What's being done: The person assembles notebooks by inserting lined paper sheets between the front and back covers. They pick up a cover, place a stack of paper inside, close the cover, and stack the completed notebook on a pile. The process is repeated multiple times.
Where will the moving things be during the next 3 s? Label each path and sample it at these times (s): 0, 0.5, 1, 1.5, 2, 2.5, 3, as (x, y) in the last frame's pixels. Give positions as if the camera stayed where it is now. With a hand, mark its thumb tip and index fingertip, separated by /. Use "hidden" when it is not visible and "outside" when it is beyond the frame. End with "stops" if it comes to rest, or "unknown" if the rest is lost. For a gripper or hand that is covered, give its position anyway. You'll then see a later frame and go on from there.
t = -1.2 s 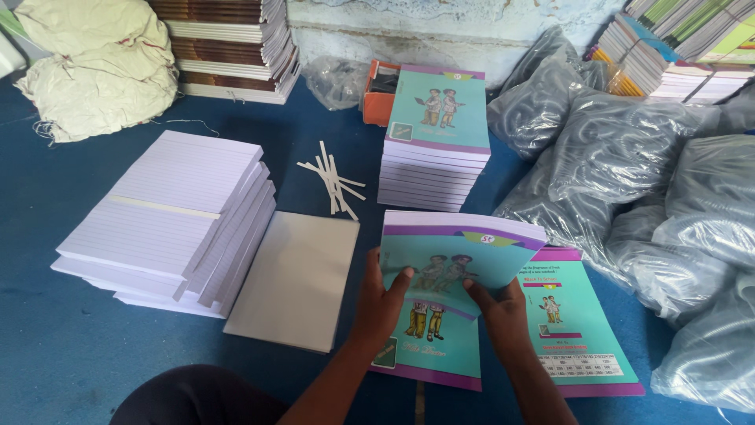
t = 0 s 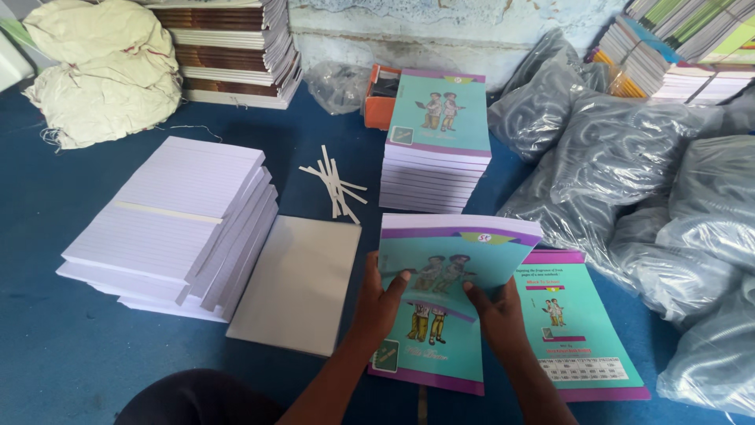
teal notebook with purple trim: (447, 269) (449, 270) (448, 266) (438, 245) (440, 171) (443, 107) (440, 96)
left hand: (407, 273)/(392, 254) (404, 273)/(392, 260) (402, 274)/(396, 260) (400, 245)/(392, 228) (405, 158)/(398, 151) (413, 94)/(407, 93) (412, 85)/(402, 82)
right hand: (468, 287)/(476, 270) (478, 298)/(476, 279) (480, 297)/(477, 283) (484, 272)/(479, 264) (489, 186)/(485, 188) (485, 111)/(482, 116) (477, 100)/(478, 104)

